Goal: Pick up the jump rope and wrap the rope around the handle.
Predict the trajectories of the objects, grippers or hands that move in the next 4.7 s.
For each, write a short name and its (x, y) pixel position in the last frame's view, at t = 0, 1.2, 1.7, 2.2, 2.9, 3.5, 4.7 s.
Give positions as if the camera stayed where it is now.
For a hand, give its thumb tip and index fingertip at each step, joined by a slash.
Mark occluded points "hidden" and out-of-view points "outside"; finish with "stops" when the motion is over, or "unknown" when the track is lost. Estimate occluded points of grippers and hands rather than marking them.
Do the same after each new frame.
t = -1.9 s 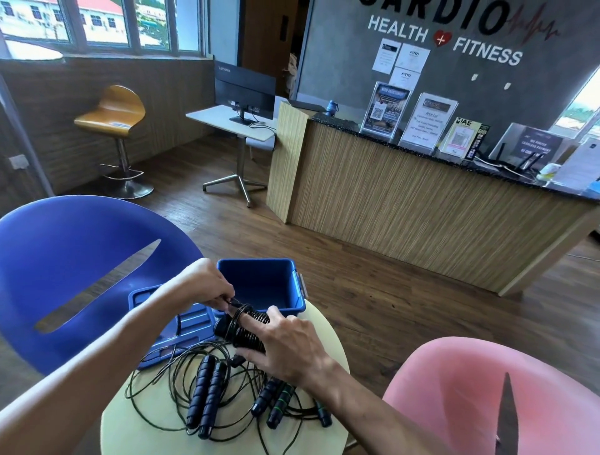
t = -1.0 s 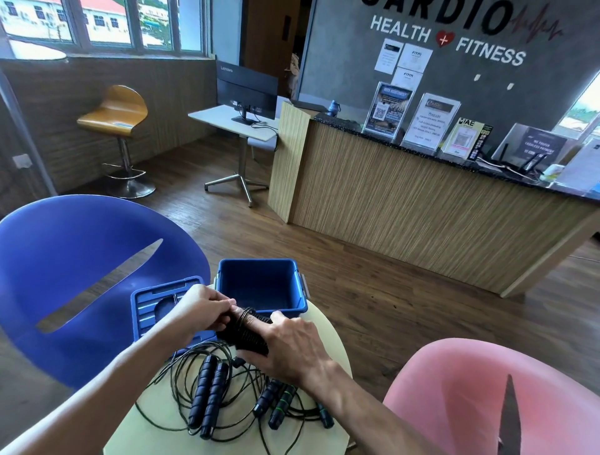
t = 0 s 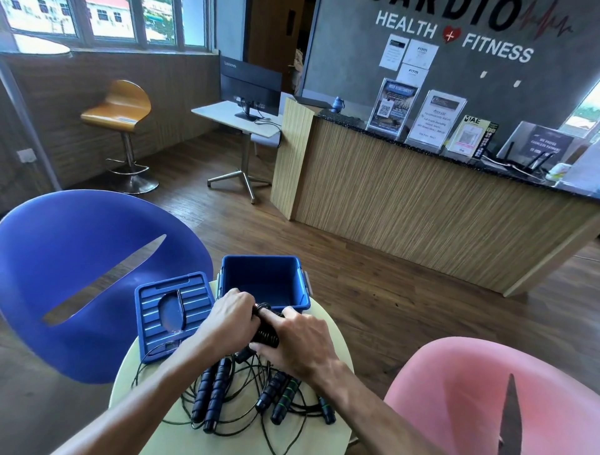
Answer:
jump rope with black and green handles: (264, 328) (272, 326) (271, 327) (280, 332) (270, 323) (271, 329) (265, 338)
left hand: (252, 310)/(249, 315) (270, 307)/(276, 300) (274, 306)/(271, 306) (278, 318)/(272, 317) (266, 355)/(278, 293) (268, 340)/(273, 316) (261, 377)/(270, 325)
right hand: (248, 341)/(255, 302) (265, 340)/(272, 299) (263, 341)/(270, 298) (266, 348)/(290, 319) (263, 352)/(281, 314) (278, 337)/(285, 322) (274, 345)/(270, 320)

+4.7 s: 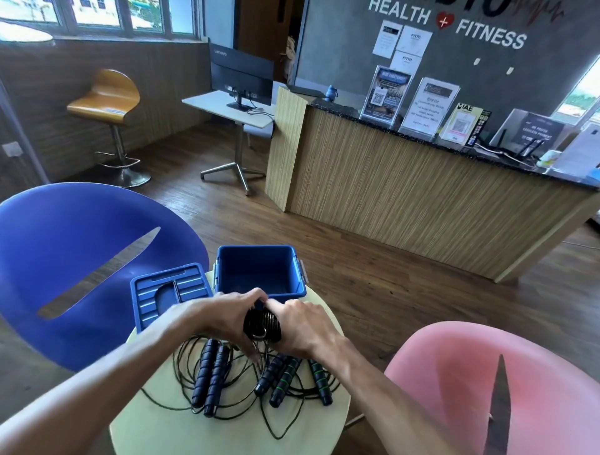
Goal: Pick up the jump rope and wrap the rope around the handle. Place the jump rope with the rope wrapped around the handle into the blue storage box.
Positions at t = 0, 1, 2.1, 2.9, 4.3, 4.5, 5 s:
jump rope with black and green handles: (262, 324) (235, 321) (249, 280) (233, 284) stops
jump rope with black and blue handles: (211, 376) (211, 376) (211, 376) (211, 376) (211, 376) (211, 376) (204, 387)
left hand: (259, 361)/(267, 311) (219, 325)/(228, 290) (219, 267)/(217, 257) (222, 267)/(218, 253) (180, 381)/(199, 353) (175, 379)/(200, 353) (202, 356)/(225, 340)
right hand: (270, 330)/(266, 306) (228, 339)/(244, 304) (241, 275)/(255, 274) (235, 284)/(232, 275) (231, 388)/(255, 372) (200, 390)/(230, 373) (180, 402)/(227, 369)

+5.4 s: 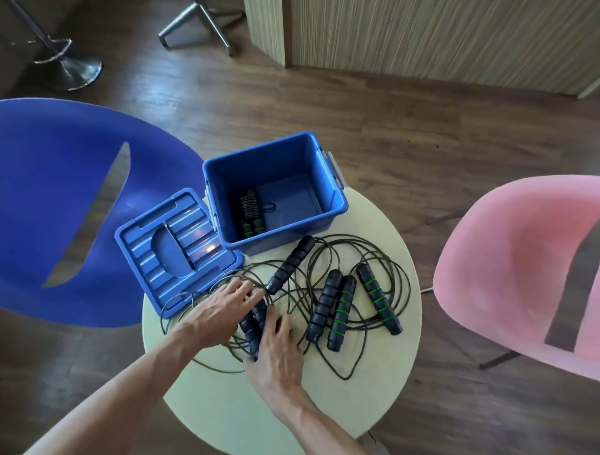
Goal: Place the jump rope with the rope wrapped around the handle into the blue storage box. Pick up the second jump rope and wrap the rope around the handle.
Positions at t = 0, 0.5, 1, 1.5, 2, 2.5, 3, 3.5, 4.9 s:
jump rope with black and blue handles: (254, 325) (265, 311) (276, 254) (296, 186) (270, 176) (269, 150) (275, 142) (276, 95) (242, 217)
left hand: (231, 312)/(260, 288) (236, 351)/(257, 306) (270, 314)/(259, 259) (286, 237)/(299, 184) (260, 249)/(267, 181) (184, 230)/(205, 240) (195, 234)/(200, 272) (255, 262)/(272, 261) (245, 269)/(227, 276)
right hand: (251, 355)/(274, 303) (264, 362)/(269, 304) (264, 321)/(271, 262) (328, 251)/(305, 184) (320, 215)/(300, 179) (333, 194)/(323, 164) (329, 187)/(323, 150) (261, 195)/(336, 147) (309, 398)/(258, 377)

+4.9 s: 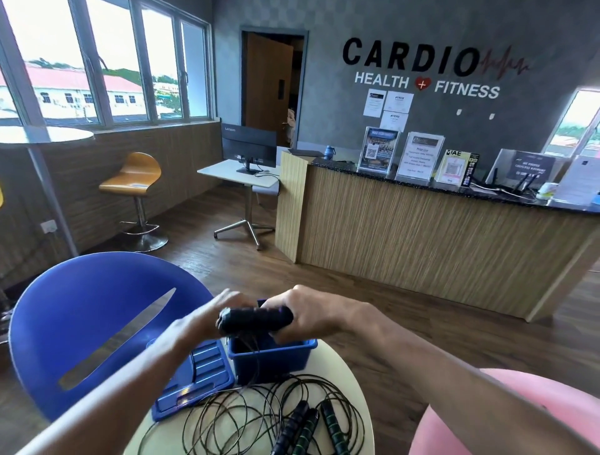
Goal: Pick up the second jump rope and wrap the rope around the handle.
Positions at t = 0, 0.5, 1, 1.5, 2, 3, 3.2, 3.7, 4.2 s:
jump rope with black and blue handles: (255, 320) (275, 328) (266, 303) (274, 310) (279, 304) (281, 284) (279, 289) (271, 294) (280, 317)
left hand: (258, 325)/(251, 324) (288, 307)/(289, 298) (295, 318)/(293, 322) (264, 316)/(266, 299) (271, 314)/(270, 292) (281, 294)/(300, 311) (286, 302)/(301, 315) (292, 320)/(301, 341) (286, 272)/(296, 297)
right hand: (277, 337)/(265, 326) (286, 339)/(293, 306) (292, 317)/(299, 310) (273, 314)/(286, 301) (275, 311)/(290, 298) (292, 296)/(304, 285) (292, 304)/(303, 293) (302, 301)/(297, 249) (280, 315)/(283, 272)

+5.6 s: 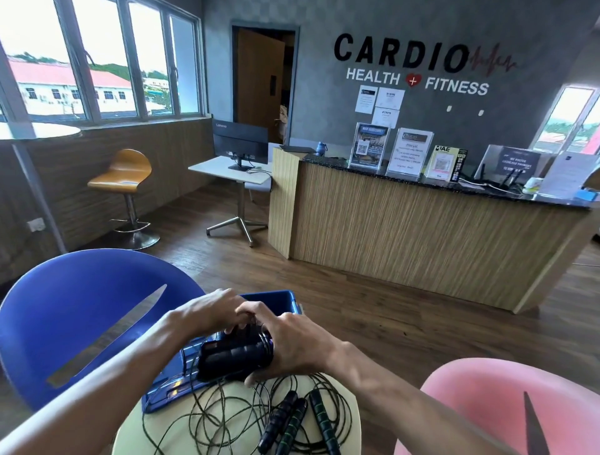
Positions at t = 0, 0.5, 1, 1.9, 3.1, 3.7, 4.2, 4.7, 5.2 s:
jump rope with black and blue handles: (236, 355) (258, 324) (261, 277) (264, 282) (237, 315) (273, 296) (259, 268) (269, 279) (277, 292)
left hand: (250, 314)/(239, 327) (254, 294)/(256, 299) (273, 289)/(275, 323) (276, 293)/(283, 318) (249, 305)/(246, 304) (269, 293)/(263, 289) (269, 270)/(287, 307) (281, 280)/(291, 305) (269, 277)/(274, 302)
right hand: (245, 381)/(239, 308) (257, 341)/(265, 305) (265, 288)/(270, 251) (280, 295)/(288, 280) (236, 341)/(252, 325) (261, 313)/(269, 281) (262, 278)/(268, 243) (279, 290)/(288, 268) (271, 306)/(285, 286)

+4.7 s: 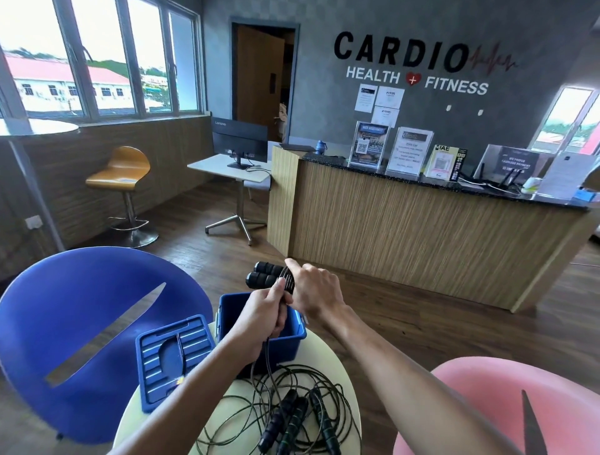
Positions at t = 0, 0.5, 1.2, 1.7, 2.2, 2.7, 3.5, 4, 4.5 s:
jump rope with black and blue handles: (271, 278) (279, 290) (264, 287) (263, 289) (255, 295) (249, 342) (276, 289) (272, 275) (270, 275)
left hand: (284, 279)/(294, 304) (272, 275)/(277, 301) (273, 297)/(269, 317) (272, 305)/(274, 330) (259, 321)/(254, 342) (249, 318)/(241, 326) (288, 305)/(284, 330) (277, 297)/(272, 308) (271, 287)/(280, 300)
right hand: (281, 289)/(290, 266) (273, 304)/(287, 285) (272, 303)/(277, 277) (270, 306)/(282, 291) (258, 324)/(269, 303) (262, 364)/(264, 340) (274, 304)/(277, 260) (276, 286)/(279, 246) (272, 291)/(276, 249)

